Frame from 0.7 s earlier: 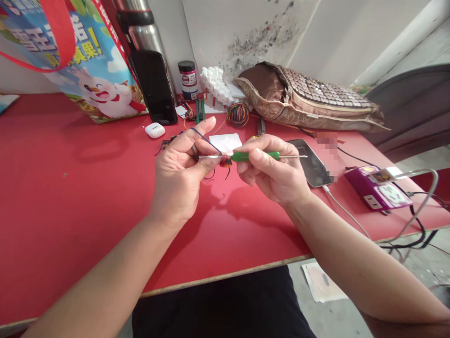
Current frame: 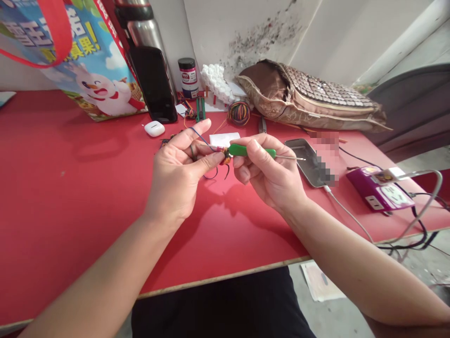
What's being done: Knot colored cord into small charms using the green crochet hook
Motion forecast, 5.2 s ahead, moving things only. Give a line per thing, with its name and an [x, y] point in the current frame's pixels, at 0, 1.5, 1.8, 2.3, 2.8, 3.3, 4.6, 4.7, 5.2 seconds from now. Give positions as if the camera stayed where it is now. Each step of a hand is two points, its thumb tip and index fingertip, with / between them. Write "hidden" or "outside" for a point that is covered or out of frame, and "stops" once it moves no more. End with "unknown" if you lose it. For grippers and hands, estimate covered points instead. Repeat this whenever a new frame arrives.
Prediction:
green-handled crochet hook: [251, 152] [271, 144] [266, 147] [254, 151] [251, 153] stops
multicolored knotted cord charm: [226, 157] [241, 148] [235, 153] [228, 153] [226, 154] [223, 155] stops
left hand: [228, 150]/[213, 123] [199, 129]/[207, 147] [230, 166]/[239, 163] [231, 146]/[234, 146] [233, 152]/[226, 150] [230, 150]/[218, 135] [221, 153]/[213, 137] [220, 151]/[212, 134] [223, 155]/[217, 140]
right hand: [246, 137]/[237, 147] [265, 125]/[253, 139] [260, 129]/[250, 142] [247, 138]/[238, 148] [246, 140]/[236, 149] [241, 144]/[237, 156] [247, 139]/[237, 145] stops

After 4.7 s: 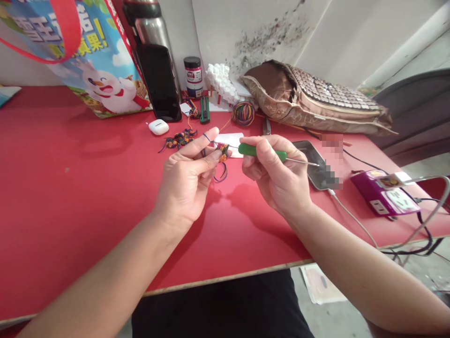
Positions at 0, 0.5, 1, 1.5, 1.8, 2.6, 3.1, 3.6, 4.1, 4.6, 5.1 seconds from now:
green-handled crochet hook: [262, 153] [260, 155] [265, 152] [274, 149] [280, 148] [285, 150] [264, 152] stops
multicolored knotted cord charm: [224, 153] [227, 154] [225, 156] [224, 157] [224, 161] [226, 169] [237, 158] [234, 157] [234, 155] [234, 153] [237, 156]
left hand: [226, 151]/[219, 134] [229, 154]/[224, 139] [226, 156]/[225, 135] [224, 158]/[226, 136] [226, 159]/[227, 138] [226, 166]/[231, 149] [243, 157]/[233, 138] [234, 148]/[225, 129] [243, 153]/[231, 124] [235, 150]/[228, 118] [243, 155]/[227, 123]
right hand: [257, 137]/[245, 142] [256, 141]/[243, 144] [262, 136]/[248, 144] [271, 130]/[257, 144] [275, 129]/[262, 147] [277, 131]/[268, 149] [261, 127]/[248, 145] [259, 127]/[243, 148] [263, 133]/[242, 148] [263, 132]/[244, 147] [270, 134]/[249, 144]

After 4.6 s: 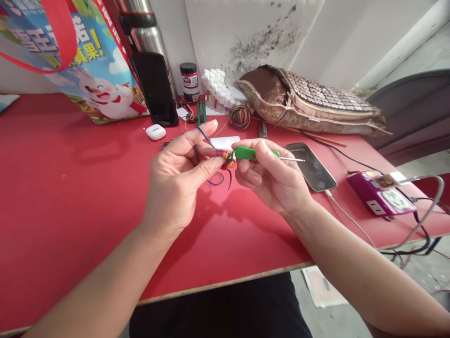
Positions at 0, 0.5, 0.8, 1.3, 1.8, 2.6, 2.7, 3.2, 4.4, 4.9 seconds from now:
green-handled crochet hook: [256, 155] [258, 156] [256, 155] [252, 163] [259, 154] [273, 151] [273, 151] [276, 151] [265, 176] [241, 189]
multicolored knotted cord charm: [229, 159] [232, 161] [230, 157] [228, 158] [239, 173] [239, 179] [239, 179] [236, 178] [226, 169] [216, 163]
left hand: [230, 155]/[221, 124] [237, 160]/[221, 129] [233, 158]/[214, 127] [232, 157]/[217, 138] [249, 173]/[236, 136] [245, 180]/[241, 143] [245, 180]/[240, 142] [242, 179]/[237, 142] [240, 169]/[227, 150] [215, 164]/[211, 140]
right hand: [255, 138]/[238, 152] [262, 140]/[243, 150] [255, 140]/[239, 146] [249, 155]/[235, 150] [255, 123]/[250, 153] [283, 114]/[257, 156] [284, 113]/[258, 156] [287, 113]/[260, 156] [252, 168]/[234, 176] [225, 179]/[209, 170]

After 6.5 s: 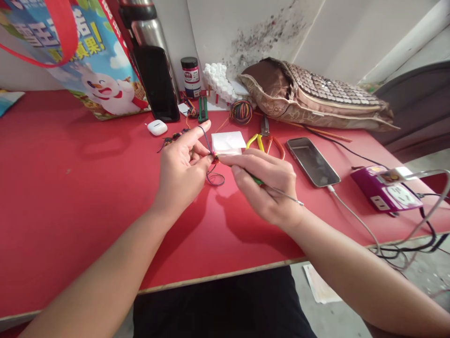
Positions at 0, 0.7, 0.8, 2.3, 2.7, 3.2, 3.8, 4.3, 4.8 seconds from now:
green-handled crochet hook: [256, 179] [267, 152] [267, 151] [254, 156] [250, 147] [249, 150] [249, 149] [249, 149] [248, 158]
multicolored knotted cord charm: [214, 161] [228, 167] [230, 165] [225, 157] [223, 148] [223, 153] [223, 148] [224, 150] [225, 152]
left hand: [215, 159]/[216, 126] [235, 166]/[235, 138] [238, 164]/[234, 134] [226, 155]/[220, 127] [224, 150]/[216, 124] [230, 150]/[216, 122] [226, 145]/[206, 107] [227, 147]/[205, 114] [230, 149]/[216, 129]
right hand: [238, 168]/[216, 167] [261, 146]/[249, 153] [262, 145]/[252, 155] [256, 139]/[234, 145] [246, 135]/[233, 138] [249, 137]/[238, 148] [248, 132]/[234, 141] [248, 132]/[236, 141] [242, 149]/[233, 148]

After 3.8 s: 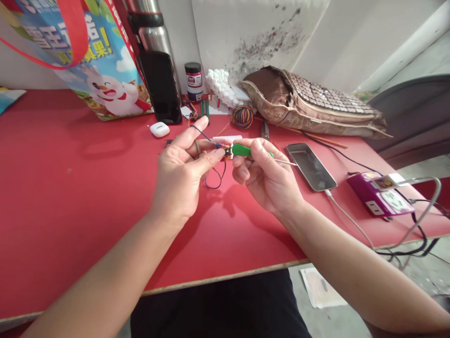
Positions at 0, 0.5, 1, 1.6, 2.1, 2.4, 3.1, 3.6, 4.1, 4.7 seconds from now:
green-handled crochet hook: [252, 153] [252, 154] [251, 162] [259, 158] [270, 154] [277, 153] [285, 154] [274, 153] [267, 152] [262, 155]
multicolored knotted cord charm: [226, 152] [227, 154] [228, 156] [227, 159] [224, 158] [227, 161] [230, 166] [235, 164] [230, 159] [233, 161]
left hand: [230, 149]/[211, 112] [230, 150]/[210, 119] [233, 153]/[219, 133] [233, 158]/[220, 131] [231, 157]/[218, 130] [237, 161]/[224, 134] [243, 170]/[234, 141] [250, 162]/[234, 132] [242, 156]/[223, 125] [244, 158]/[231, 127]
right hand: [252, 138]/[238, 146] [252, 138]/[239, 146] [246, 153]/[237, 152] [257, 142]/[242, 151] [266, 133]/[255, 149] [274, 128]/[262, 150] [271, 133]/[276, 152] [263, 130]/[260, 147] [262, 122]/[252, 147] [258, 128]/[247, 148]

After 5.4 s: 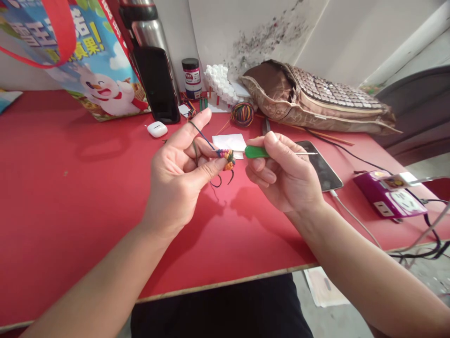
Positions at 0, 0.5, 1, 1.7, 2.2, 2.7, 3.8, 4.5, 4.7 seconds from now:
green-handled crochet hook: [266, 152] [273, 150] [279, 150] [267, 155] [259, 155] [251, 156] [266, 153] stops
multicolored knotted cord charm: [228, 160] [227, 161] [228, 164] [237, 162] [231, 158] [225, 154] [219, 153] stops
left hand: [240, 155]/[218, 116] [243, 157]/[222, 117] [233, 160]/[223, 117] [239, 156]/[223, 113] [232, 154]/[210, 113] [228, 151]/[206, 110] [226, 148]/[200, 102] [225, 151]/[207, 107] [222, 155]/[204, 102]
right hand: [261, 127]/[251, 146] [268, 124]/[257, 145] [269, 128]/[266, 146] [265, 120]/[251, 147] [255, 128]/[243, 145] [256, 133]/[240, 142] [261, 129]/[252, 145] [260, 131]/[252, 146] [260, 133]/[252, 149]

